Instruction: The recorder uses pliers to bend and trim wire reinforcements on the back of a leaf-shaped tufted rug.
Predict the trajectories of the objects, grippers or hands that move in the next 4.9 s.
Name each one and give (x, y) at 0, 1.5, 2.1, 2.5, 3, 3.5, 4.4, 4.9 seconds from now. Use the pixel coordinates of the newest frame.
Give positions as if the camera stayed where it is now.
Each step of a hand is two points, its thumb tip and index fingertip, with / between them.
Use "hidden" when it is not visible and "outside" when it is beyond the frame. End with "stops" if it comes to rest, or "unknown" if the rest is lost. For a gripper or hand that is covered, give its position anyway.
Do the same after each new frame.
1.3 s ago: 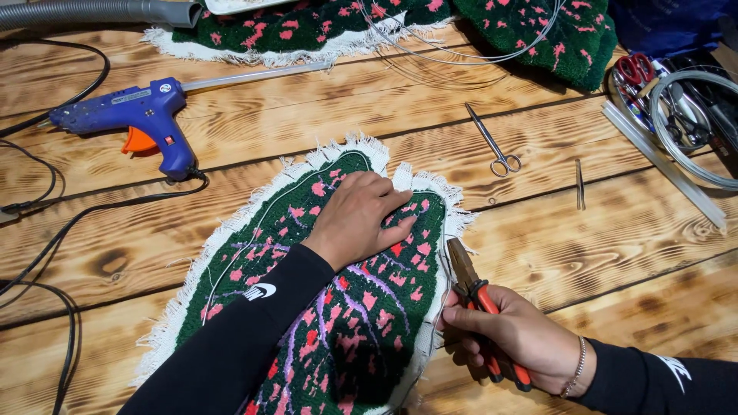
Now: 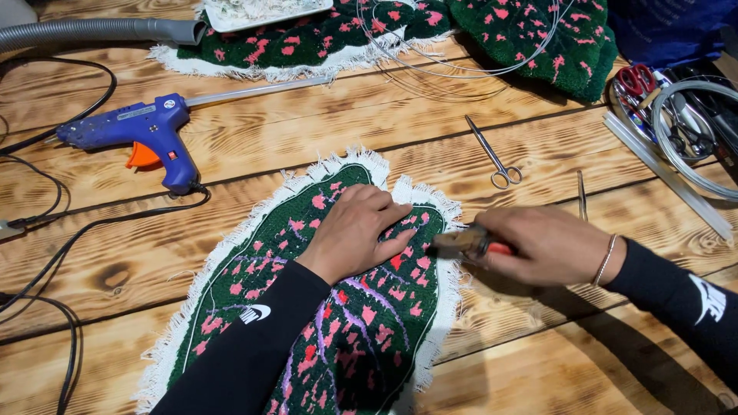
red-handled pliers: (475, 243) (461, 201) (459, 197) (463, 190) (465, 182) (485, 208) (435, 158) (457, 185)
leaf-shaped tufted rug with purple veins: (329, 294) (327, 291) (325, 291) (326, 287) (327, 287) (330, 288) (360, 279) (378, 296)
bent outline wire: (444, 226) (445, 220) (447, 221) (446, 216) (447, 219) (447, 220) (416, 178) (433, 200)
left hand: (412, 236)/(407, 212) (412, 236)/(404, 202) (413, 237)/(404, 206) (412, 236)/(408, 207) (413, 237)/(411, 210) (412, 234)/(406, 204) (261, 196)/(245, 189) (263, 246)/(236, 221)
right hand: (478, 269)/(482, 248) (485, 219)/(475, 192) (485, 207)/(469, 182) (487, 198)/(456, 170) (482, 178)/(454, 163) (484, 228)/(481, 226) (431, 169)/(430, 177) (454, 208)/(453, 202)

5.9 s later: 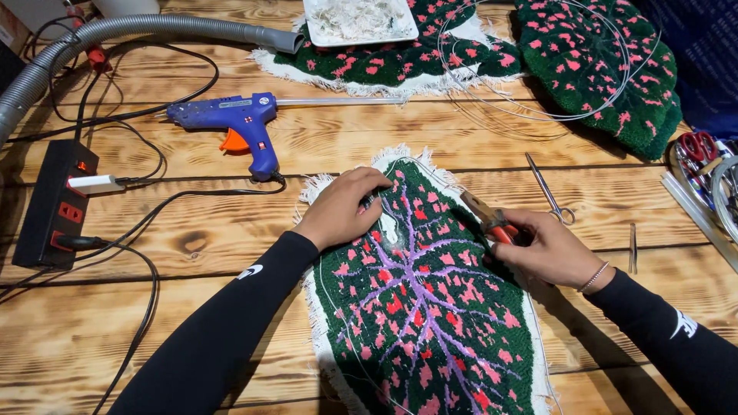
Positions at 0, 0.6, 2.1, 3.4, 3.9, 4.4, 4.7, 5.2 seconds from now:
red-handled pliers: (497, 226) (483, 235) (413, 226) (416, 227) (443, 198) (452, 176) (443, 158) (469, 169)
leaf-shaped tufted rug with purple veins: (422, 292) (418, 290) (412, 284) (414, 286) (410, 283) stops
bent outline wire: (470, 214) (464, 201) (437, 185) (438, 185) (434, 180) (439, 189) (437, 181) (441, 183)
left hand: (381, 203)/(389, 185) (400, 254)/(394, 227) (409, 289)/(392, 240) (408, 285)/(393, 240) (407, 283)/(393, 237) (406, 239)/(377, 195) (403, 231)/(378, 192) (403, 230)/(376, 186)
right hand: (495, 249)/(493, 239) (485, 259)/(479, 211) (414, 254)/(440, 231) (432, 255)/(438, 227) (451, 231)/(461, 205) (466, 199)/(478, 167) (453, 166)/(467, 147) (460, 189)/(461, 189)

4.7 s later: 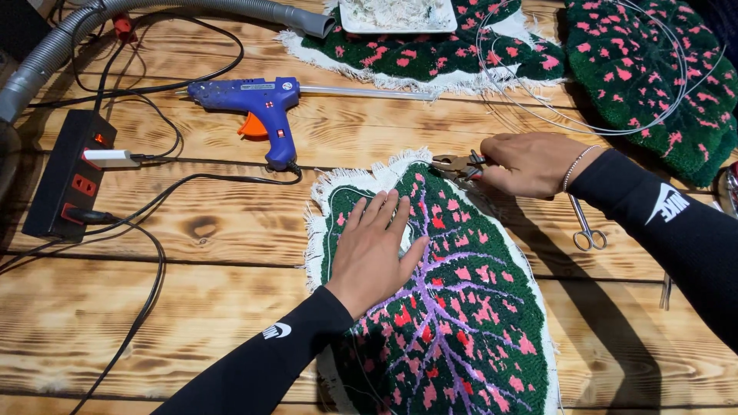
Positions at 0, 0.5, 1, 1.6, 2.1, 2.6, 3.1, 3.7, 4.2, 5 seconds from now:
red-handled pliers: (473, 168) (499, 183) (493, 184) (483, 189) (483, 189) (478, 182) (475, 181) (470, 180) (472, 181) (517, 206)
bent outline wire: (465, 193) (469, 195) (467, 197) (467, 200) (467, 200) (466, 201) (463, 198) (460, 198) (463, 200) (484, 210)
left hand: (424, 242)/(401, 199) (425, 242)/(400, 193) (427, 245)/(405, 192) (429, 243)/(402, 190) (448, 223)/(405, 179) (417, 201)/(412, 178) (414, 200)/(411, 178) (434, 217)/(409, 182) (433, 221)/(412, 181) (429, 221)/(410, 181)
right hand: (483, 177)/(500, 159) (488, 203)/(488, 202) (498, 193)/(511, 189) (480, 213)/(498, 194) (477, 195)/(502, 196) (465, 187)/(491, 191) (472, 205)/(479, 197) (467, 199)/(489, 190) (469, 204)/(495, 208) (493, 225)/(508, 229)

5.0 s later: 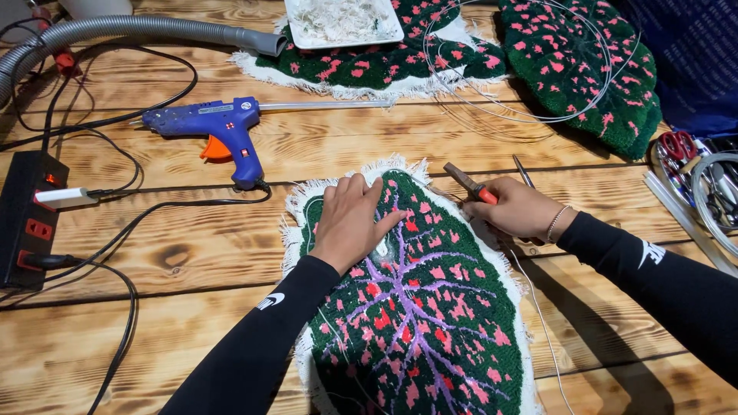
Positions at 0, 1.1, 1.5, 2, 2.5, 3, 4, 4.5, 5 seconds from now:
red-handled pliers: (482, 194) (478, 194) (465, 212) (442, 241) (455, 234) (459, 227) (458, 206) (456, 223) (452, 218)
bent outline wire: (452, 201) (448, 202) (440, 211) (431, 221) (438, 230) (440, 228) (436, 216) stops
left hand: (402, 217)/(379, 180) (402, 219)/(380, 180) (406, 217)/(380, 181) (405, 236)/(380, 184) (413, 230)/(379, 183) (414, 225)/(377, 180) (384, 196)/(393, 173) (402, 207)/(398, 173) (402, 206)/(399, 173)
right hand: (463, 214)/(477, 217) (459, 215)/(463, 207) (461, 228)/(463, 220) (449, 256)/(437, 225) (453, 248)/(446, 224) (454, 246)/(454, 225) (450, 219)/(466, 209) (466, 229)/(478, 225) (452, 248)/(475, 227)

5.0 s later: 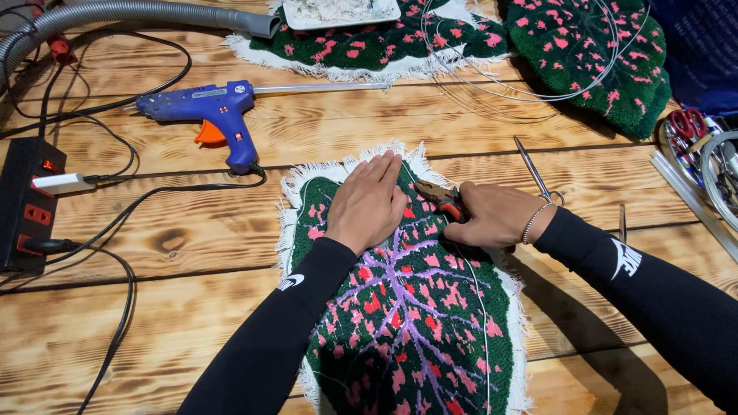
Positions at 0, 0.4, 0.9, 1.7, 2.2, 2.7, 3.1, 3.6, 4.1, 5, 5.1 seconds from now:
red-handled pliers: (449, 202) (441, 204) (451, 197) (438, 193) (439, 188) (442, 182) (446, 182) (452, 196) (442, 203) (486, 220) (481, 220)
bent outline wire: (429, 198) (429, 201) (435, 199) (432, 200) (433, 198) (435, 193) (437, 194) (439, 201) (438, 211) (447, 212) (447, 212)
left hand: (398, 190)/(394, 157) (397, 191)/(394, 157) (399, 192)/(396, 159) (400, 191)/(395, 157) (400, 191)/(395, 157) (400, 191)/(395, 158) (401, 191)/(401, 158) (402, 192)/(407, 158) (403, 192)/(411, 167) (401, 187)/(396, 133) (388, 176)/(381, 130)
right hand: (448, 232)/(472, 210) (442, 237)/(468, 213) (462, 228)/(473, 209) (437, 224)/(460, 199) (442, 216)/(460, 199) (455, 207)/(465, 186) (462, 205)/(471, 181) (463, 222)/(472, 200) (443, 229)/(468, 210) (474, 242)/(481, 227) (472, 246)/(487, 211)

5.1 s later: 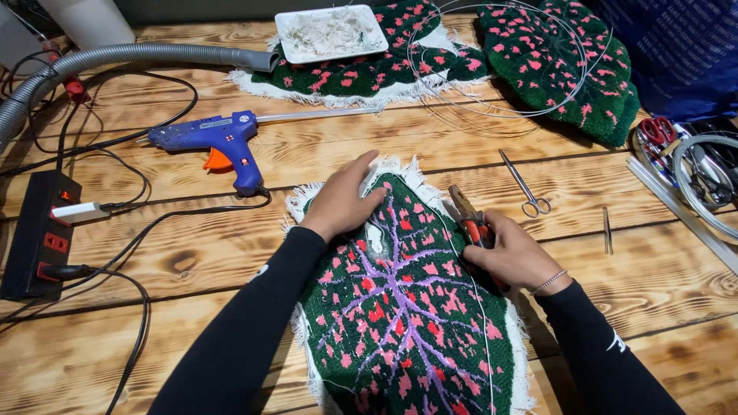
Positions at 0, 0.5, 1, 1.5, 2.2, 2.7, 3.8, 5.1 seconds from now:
red-handled pliers: (474, 227) (439, 191) (447, 192) (436, 220) (436, 213) (433, 204) (431, 202) (418, 196)
leaf-shaped tufted rug with purple veins: (402, 293) (435, 297) (439, 306) stops
bent outline wire: (442, 221) (416, 203) (417, 224) (412, 221) (409, 216) (406, 212) (406, 212) (398, 210)
left hand: (384, 191)/(375, 149) (337, 230)/(324, 220) (413, 276)/(369, 213) (414, 264)/(369, 212) (412, 263)/(373, 211) (410, 264)/(373, 212) (409, 262)/(366, 214) (411, 262)/(366, 213)
right hand: (467, 252)/(478, 219) (442, 217)/(438, 192) (452, 215)/(447, 192) (451, 230)/(449, 214) (458, 230)/(447, 207) (459, 212)/(447, 193) (443, 209)/(446, 188) (435, 201)/(428, 183)

